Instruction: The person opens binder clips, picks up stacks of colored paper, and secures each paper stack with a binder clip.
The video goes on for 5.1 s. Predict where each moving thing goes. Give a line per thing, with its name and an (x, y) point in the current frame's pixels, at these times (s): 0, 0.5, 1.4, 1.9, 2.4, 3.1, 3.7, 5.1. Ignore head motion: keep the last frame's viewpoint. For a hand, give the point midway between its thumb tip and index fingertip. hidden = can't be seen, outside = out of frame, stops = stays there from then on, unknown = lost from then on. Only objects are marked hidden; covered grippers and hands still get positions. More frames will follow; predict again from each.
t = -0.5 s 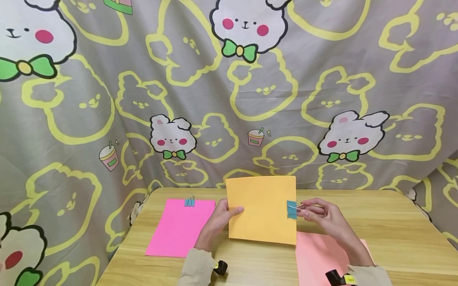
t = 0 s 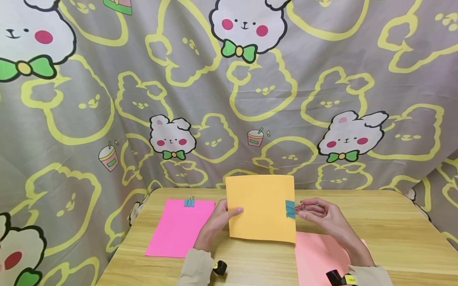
yellow paper stack: (261, 208) (265, 214) (268, 236) (259, 246) (254, 243) (251, 230) (254, 228) (251, 230)
blue binder clip: (291, 209) (293, 210) (288, 218) (276, 225) (270, 216) (258, 203) (254, 200) (249, 203)
blue binder clip: hidden hidden (278, 192) (278, 192) (278, 192) (278, 192) (279, 192) (305, 203)
left hand: (244, 207) (244, 204) (237, 225) (248, 218) (243, 211) (234, 208) (232, 212) (230, 215)
right hand: (302, 209) (304, 207) (296, 210) (282, 215) (287, 210) (288, 189) (287, 187) (313, 201)

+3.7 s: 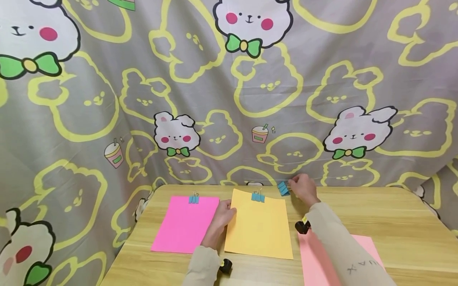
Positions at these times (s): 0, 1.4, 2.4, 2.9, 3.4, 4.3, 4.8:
blue binder clip: (284, 188) (311, 200) (372, 210) (385, 222) (394, 223) (410, 227) (409, 227)
left hand: (237, 209) (234, 211) (262, 216) (304, 228) (330, 241) (338, 254) (338, 251)
right hand: (292, 183) (318, 198) (382, 207) (394, 213) (403, 214) (418, 215) (417, 215)

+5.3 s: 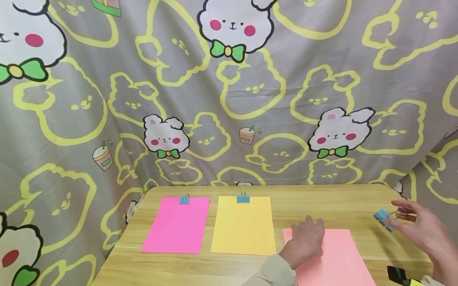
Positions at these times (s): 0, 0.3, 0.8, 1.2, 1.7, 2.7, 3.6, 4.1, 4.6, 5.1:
light pink paper stack: (328, 258) (327, 258) (328, 263) (321, 241) (274, 199) (264, 201) (262, 198) (263, 200) stops
blue binder clip: (385, 220) (384, 219) (385, 220) (385, 220) (380, 217) (362, 215) (356, 213) (349, 212) (337, 207) (329, 204)
left hand: (322, 245) (323, 250) (312, 239) (305, 221) (261, 198) (250, 207) (249, 204) (248, 203) (251, 206) (251, 206)
right hand: (394, 209) (393, 210) (394, 210) (395, 209) (390, 208) (370, 210) (364, 211) (357, 209) (351, 206) (344, 204)

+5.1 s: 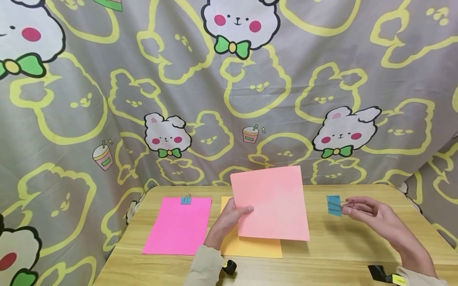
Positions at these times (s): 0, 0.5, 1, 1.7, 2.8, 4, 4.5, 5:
light pink paper stack: (270, 204) (271, 206) (271, 206) (274, 208) (277, 210) (279, 211) (278, 210) (280, 208)
blue binder clip: (334, 205) (330, 205) (329, 203) (322, 205) (316, 207) (310, 208) stops
left hand: (255, 207) (255, 208) (256, 208) (258, 209) (261, 210) stops
right hand: (350, 205) (345, 205) (345, 205) (338, 205) (331, 206) (324, 207) (323, 207) (325, 202)

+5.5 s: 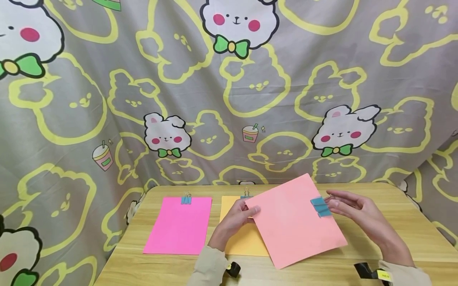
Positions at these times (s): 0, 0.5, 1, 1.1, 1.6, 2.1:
light pink paper stack: (296, 221) (305, 230) (320, 235) (322, 235) (325, 232) hidden
blue binder clip: (321, 207) (325, 208) (330, 205) (331, 203) (323, 202) hidden
left hand: (263, 209) (269, 220) (285, 237) (289, 240) (290, 236) unknown
right hand: (333, 198) (336, 198) (340, 192) (338, 191) (326, 190) unknown

